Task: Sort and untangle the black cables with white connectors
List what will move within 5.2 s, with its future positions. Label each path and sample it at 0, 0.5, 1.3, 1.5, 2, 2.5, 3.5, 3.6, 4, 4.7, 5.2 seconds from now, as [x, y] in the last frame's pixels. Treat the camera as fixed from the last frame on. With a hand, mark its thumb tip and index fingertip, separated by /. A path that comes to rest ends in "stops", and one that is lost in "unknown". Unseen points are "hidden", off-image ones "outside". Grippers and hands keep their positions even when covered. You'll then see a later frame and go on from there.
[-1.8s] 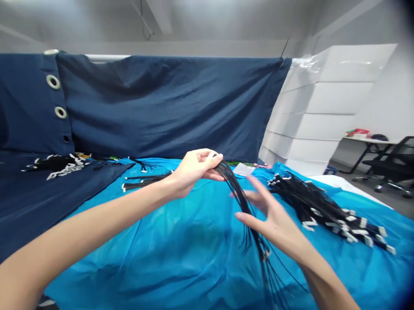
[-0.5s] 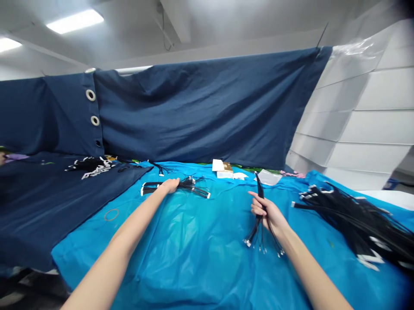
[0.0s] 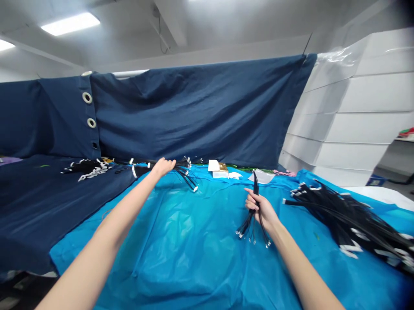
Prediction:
black multi-wire cable with white connectors: [256, 208] [254, 209] [224, 232] [211, 239] [206, 231] [214, 238] [223, 225] [223, 228] [232, 213] [220, 202] [221, 201]
bundle of black cables with white connectors: [162, 167] [142, 187] [142, 197] stops
left hand: [171, 167]/[173, 164] [158, 183]/[152, 182] [212, 196]/[216, 199] [213, 197]/[214, 198] [200, 190]/[206, 189] [213, 198]/[210, 204] [211, 204]/[209, 209] [213, 206]/[209, 211] [224, 222]/[223, 223] [216, 212]/[217, 211] [218, 210]/[220, 212]
right hand: [248, 192]/[246, 188] [249, 190]/[247, 188] [220, 210]/[210, 211] [215, 225]/[201, 217] [205, 215]/[200, 224] [212, 212]/[213, 223] [229, 199]/[230, 204] [231, 200]/[228, 202] [248, 196]/[243, 193] [221, 216]/[221, 221] [220, 219]/[220, 217]

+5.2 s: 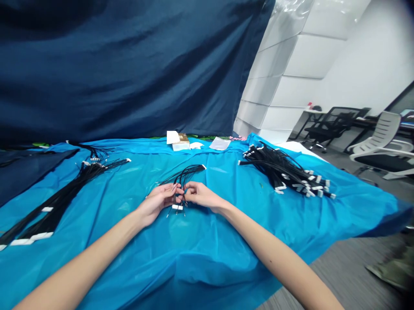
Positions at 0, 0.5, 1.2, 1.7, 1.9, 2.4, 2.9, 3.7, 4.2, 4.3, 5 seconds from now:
black multi-wire cable with white connectors: [182, 178] [184, 177] [184, 171] [176, 177] [177, 174] [180, 176] [181, 178] [178, 176] [176, 164] [176, 162] [162, 167]
left hand: [180, 189]/[182, 189] [179, 187]/[180, 189] [168, 181]/[171, 180] [173, 187]/[176, 184] [169, 181]/[159, 172] [169, 176]/[177, 170] [188, 177]/[184, 182] [170, 179]/[177, 177] [163, 142]/[164, 142] [162, 132]/[166, 136] [154, 144]/[153, 136]
right hand: [182, 198]/[183, 195] [189, 191]/[191, 195] [191, 178]/[189, 167] [185, 184]/[187, 189] [190, 176]/[190, 179] [193, 173]/[192, 174] [195, 173]/[192, 173] [210, 161]/[206, 162] [213, 158]/[210, 161] [214, 158]/[211, 161] [206, 165]/[200, 169]

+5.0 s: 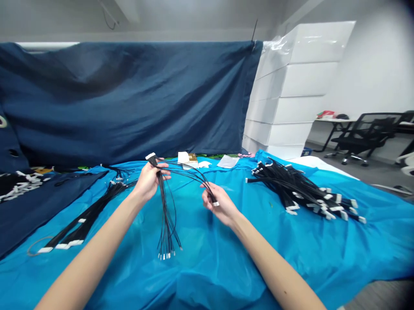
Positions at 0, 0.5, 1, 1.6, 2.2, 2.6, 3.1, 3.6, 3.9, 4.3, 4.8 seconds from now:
black multi-wire cable with white connectors: [169, 185] [170, 202] [169, 202] [170, 194] [185, 216] [183, 222] [188, 227] [190, 229] [191, 230] [193, 225] [195, 226]
left hand: [164, 166]/[164, 160] [169, 185]/[170, 181] [166, 188]/[170, 182] [171, 178]/[176, 177] [185, 201]/[186, 199] [186, 198]/[187, 200] [195, 199]/[197, 198] [197, 199]/[199, 195] [195, 199]/[200, 199] [205, 219]/[201, 218] [209, 224]/[207, 226]
right hand: [206, 183]/[202, 187] [185, 213]/[181, 202] [200, 196]/[191, 187] [235, 183]/[235, 167] [227, 169]/[226, 169] [209, 179]/[207, 176] [199, 190]/[196, 189] [196, 192]/[191, 193] [197, 192]/[196, 196] [202, 188]/[201, 192] [204, 186]/[202, 191]

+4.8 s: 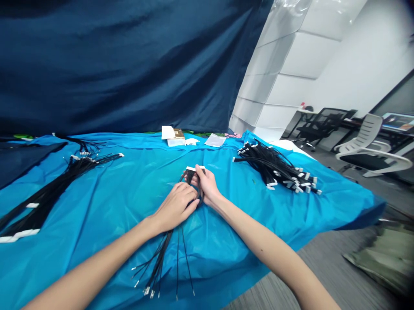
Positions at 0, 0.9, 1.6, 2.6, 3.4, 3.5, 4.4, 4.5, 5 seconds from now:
black multi-wire cable with white connectors: [184, 205] [187, 199] [190, 203] [192, 207] [182, 208] [179, 208] [176, 202] [177, 202] [181, 202]
left hand: [200, 203]/[197, 205] [178, 173]/[182, 170] [177, 185]/[184, 184] [185, 191]/[194, 164] [179, 177]/[188, 180] [176, 174]/[187, 176] [172, 169]/[190, 175] [173, 170]/[189, 176] [175, 172]/[189, 176]
right hand: [195, 164]/[192, 170] [191, 166]/[186, 172] [187, 172]/[184, 179] [184, 173]/[177, 191] [189, 205]/[172, 184] [192, 209]/[172, 184] [194, 177]/[195, 176] [193, 176]/[195, 175] [192, 173]/[192, 173]

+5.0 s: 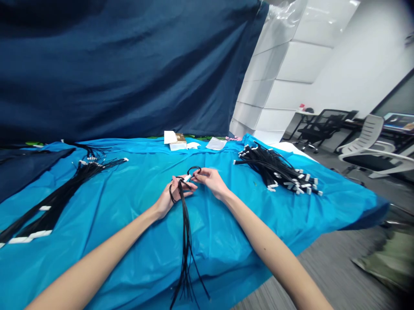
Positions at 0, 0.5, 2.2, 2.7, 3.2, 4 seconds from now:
black multi-wire cable with white connectors: [184, 203] [187, 199] [190, 204] [189, 205] [191, 205] [201, 202]
left hand: [178, 175]/[192, 178] [178, 177]/[187, 173] [180, 183]/[185, 173] [179, 182]/[189, 171] [181, 182]/[184, 171] [192, 189]/[196, 178]
right hand: [194, 175]/[194, 175] [191, 174]/[188, 168] [186, 188]/[182, 185] [186, 186]/[184, 185] [187, 187]/[181, 185] [190, 188]/[180, 188]

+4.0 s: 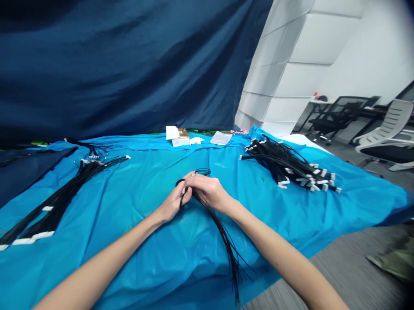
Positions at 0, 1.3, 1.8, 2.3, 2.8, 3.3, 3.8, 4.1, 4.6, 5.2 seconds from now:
black multi-wire cable with white connectors: [204, 202] [190, 201] [186, 201] [192, 199] [198, 199] stops
right hand: [192, 188]/[182, 188] [244, 145]/[236, 143] [224, 159]/[213, 154] [200, 178]/[199, 178] [193, 182]/[196, 184] stops

